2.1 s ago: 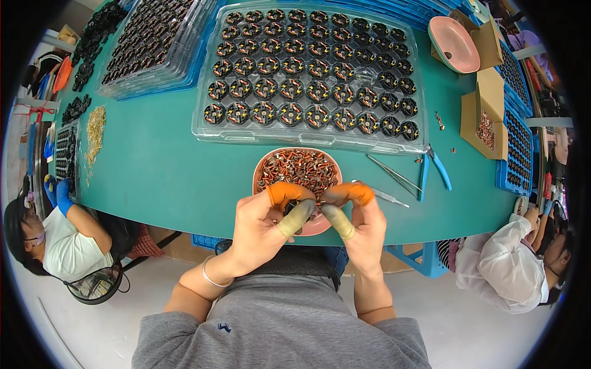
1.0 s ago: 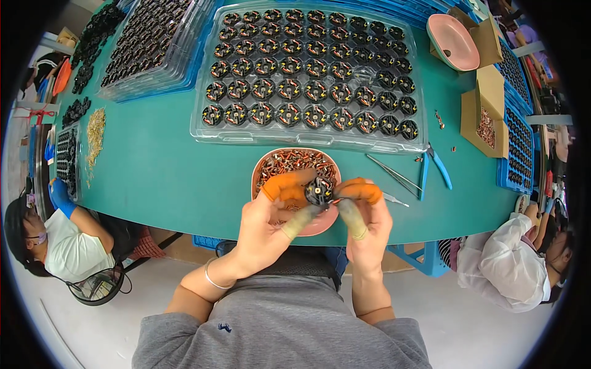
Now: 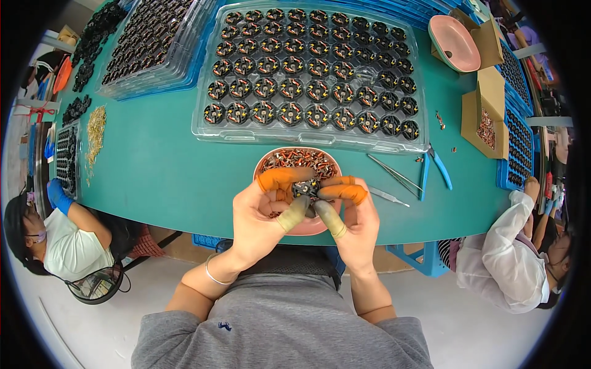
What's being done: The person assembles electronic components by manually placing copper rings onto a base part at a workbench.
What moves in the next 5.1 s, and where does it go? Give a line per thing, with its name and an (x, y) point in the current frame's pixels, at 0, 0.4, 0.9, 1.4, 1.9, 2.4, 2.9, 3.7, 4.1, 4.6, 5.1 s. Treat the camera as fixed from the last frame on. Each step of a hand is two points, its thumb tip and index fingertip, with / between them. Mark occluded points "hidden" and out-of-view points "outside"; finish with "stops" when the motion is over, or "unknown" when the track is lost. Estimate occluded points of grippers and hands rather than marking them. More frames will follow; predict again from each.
round black motor end cap: (307, 190) (308, 193) (311, 198) (315, 197) (314, 196) (317, 194) (317, 193) (312, 192) (318, 190) (333, 126) (347, 106)
left hand: (305, 202)/(302, 171) (307, 204)/(302, 175) (307, 211)/(308, 178) (303, 209)/(304, 178) (306, 210)/(304, 183) (305, 210)/(304, 189) (307, 208)/(305, 185) (301, 205)/(299, 182) (309, 217)/(310, 186) (329, 145)/(327, 110) (356, 70)/(366, 64)
right hand: (317, 207)/(325, 192) (320, 209)/(331, 198) (321, 214)/(330, 199) (326, 211)/(340, 189) (323, 210)/(336, 185) (321, 206)/(337, 185) (325, 205)/(337, 183) (322, 205)/(330, 179) (325, 202)/(340, 176) (345, 186)/(360, 157) (326, 201)/(338, 177)

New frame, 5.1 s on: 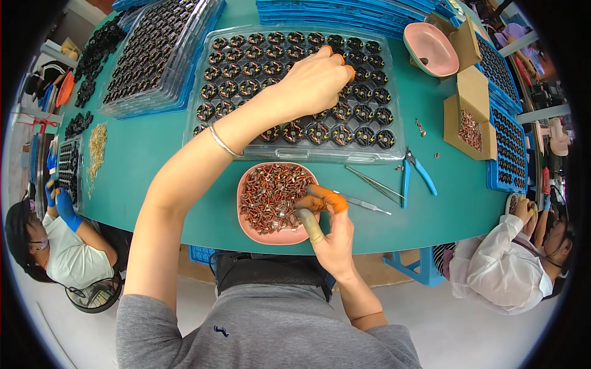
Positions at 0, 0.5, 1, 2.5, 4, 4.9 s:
round black motor end cap: (316, 122) (327, 105) (337, 90) stops
round black motor end cap: (327, 73) (321, 74) (313, 75) (266, 222) (289, 209) (279, 205)
left hand: (331, 87)/(340, 80) (334, 66)/(329, 55) (317, 81)/(304, 51) (288, 220)/(288, 210) (291, 231)/(285, 195) (284, 220)/(279, 189)
right hand: (304, 212)/(315, 189) (308, 212)/(319, 188) (299, 219)/(298, 205) (297, 221)/(305, 207) (308, 219)/(311, 208) (299, 224)/(311, 213)

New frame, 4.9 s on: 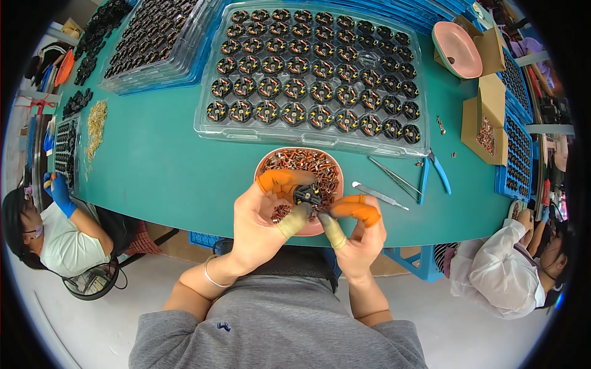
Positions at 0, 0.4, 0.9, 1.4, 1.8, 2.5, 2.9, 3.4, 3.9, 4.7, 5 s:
round black motor end cap: (307, 196) (311, 196) (308, 199) (311, 202) (313, 200) (310, 200) (312, 197) (310, 196) (312, 194) (293, 179) (288, 191)
left hand: (311, 212)/(306, 177) (313, 212)/(304, 176) (309, 212)/(300, 178) (310, 217)/(308, 181) (308, 214)/(306, 181) (306, 213)/(301, 190) (308, 211)/(305, 180) (299, 212)/(299, 181) (301, 212)/(303, 181) (297, 191)/(297, 165) (291, 194)/(290, 168)
right hand: (321, 215)/(337, 205) (317, 213)/(334, 202) (320, 211)/(332, 199) (321, 218)/(331, 196) (325, 214)/(339, 189) (318, 214)/(334, 185) (319, 211)/(340, 185) (321, 206)/(335, 172) (315, 212)/(329, 176) (325, 202)/(329, 185) (321, 201)/(321, 188)

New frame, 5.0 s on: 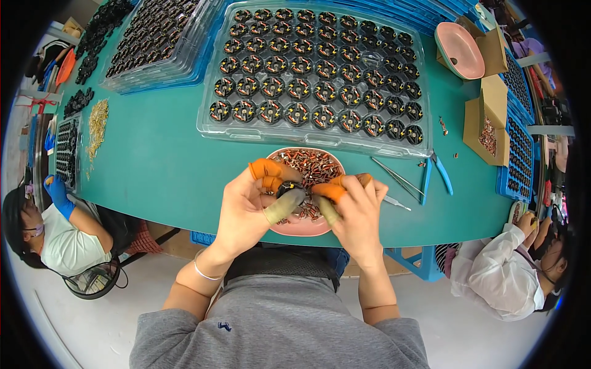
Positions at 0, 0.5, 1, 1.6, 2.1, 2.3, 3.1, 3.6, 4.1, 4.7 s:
round black motor end cap: (290, 191) (301, 205) (308, 210) (309, 215) (307, 215) (324, 195) (316, 196) (312, 195) (310, 192) (311, 197)
small copper coil part: hidden (322, 202) (321, 197) (324, 202) (326, 204) (341, 201) hidden hidden hidden hidden
left hand: (293, 195)/(292, 168) (312, 208)/(312, 193) (309, 210)/(309, 196) (312, 212)/(315, 197) (314, 213)/(312, 196) (320, 219)/(317, 178) (306, 215)/(307, 178) (310, 216)/(308, 178) (309, 204)/(303, 171) (310, 214)/(304, 179)
right hand: (323, 201)/(323, 188) (327, 210)/(329, 197) (322, 206)/(329, 189) (324, 206)/(331, 189) (327, 209)/(335, 197) (347, 203)/(350, 193) (326, 208)/(328, 195) (317, 211)/(324, 197) (319, 210)/(334, 198) (326, 213)/(335, 204)

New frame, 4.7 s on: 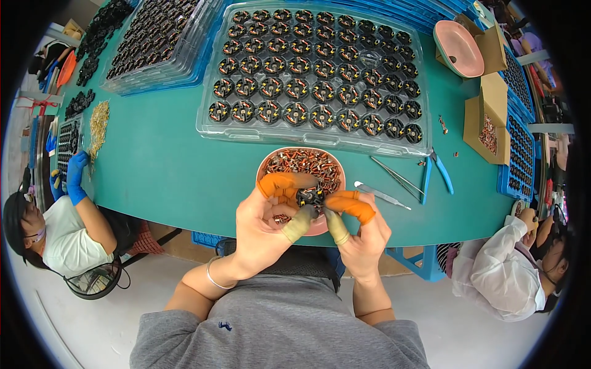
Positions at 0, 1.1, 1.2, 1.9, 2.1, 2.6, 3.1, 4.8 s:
right hand: (325, 212)/(335, 203) (323, 212)/(335, 188) (324, 211)/(337, 186) (323, 212)/(338, 187) (323, 213)/(337, 188) (322, 211)/(337, 187) (319, 212)/(335, 187) (326, 207)/(342, 182)

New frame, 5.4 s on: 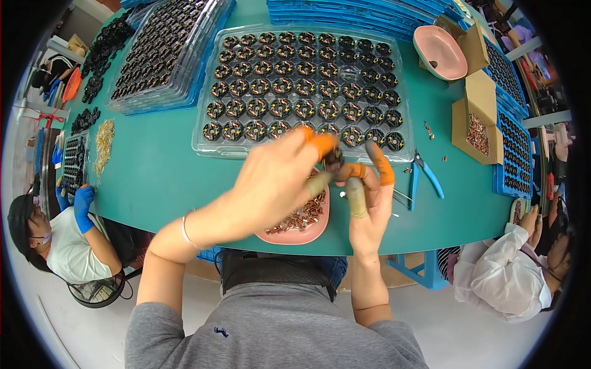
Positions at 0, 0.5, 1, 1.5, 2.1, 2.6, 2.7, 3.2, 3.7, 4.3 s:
round black motor end cap: (331, 157) (342, 108) (349, 72) stops
round black motor end cap: (347, 56) hidden hidden hidden hidden (358, 42) (349, 56) (271, 210) (276, 224) (276, 225)
left hand: (325, 174)/(331, 143) (338, 70)/(354, 59) (343, 59)/(345, 49) (353, 63)/(347, 52) (344, 55)/(338, 48) (353, 45)/(342, 32) (353, 60)/(342, 36) (276, 219)/(281, 198) (286, 228)/(288, 213) (290, 222)/(290, 213)
right hand: (348, 180)/(369, 146) (305, 214)/(320, 179) (306, 210)/(319, 177) (307, 211)/(317, 180) (310, 212)/(318, 186) (302, 217)/(299, 205) (303, 218)/(303, 206) (302, 222)/(306, 211) (311, 219)/(314, 207) (299, 221)/(307, 208)

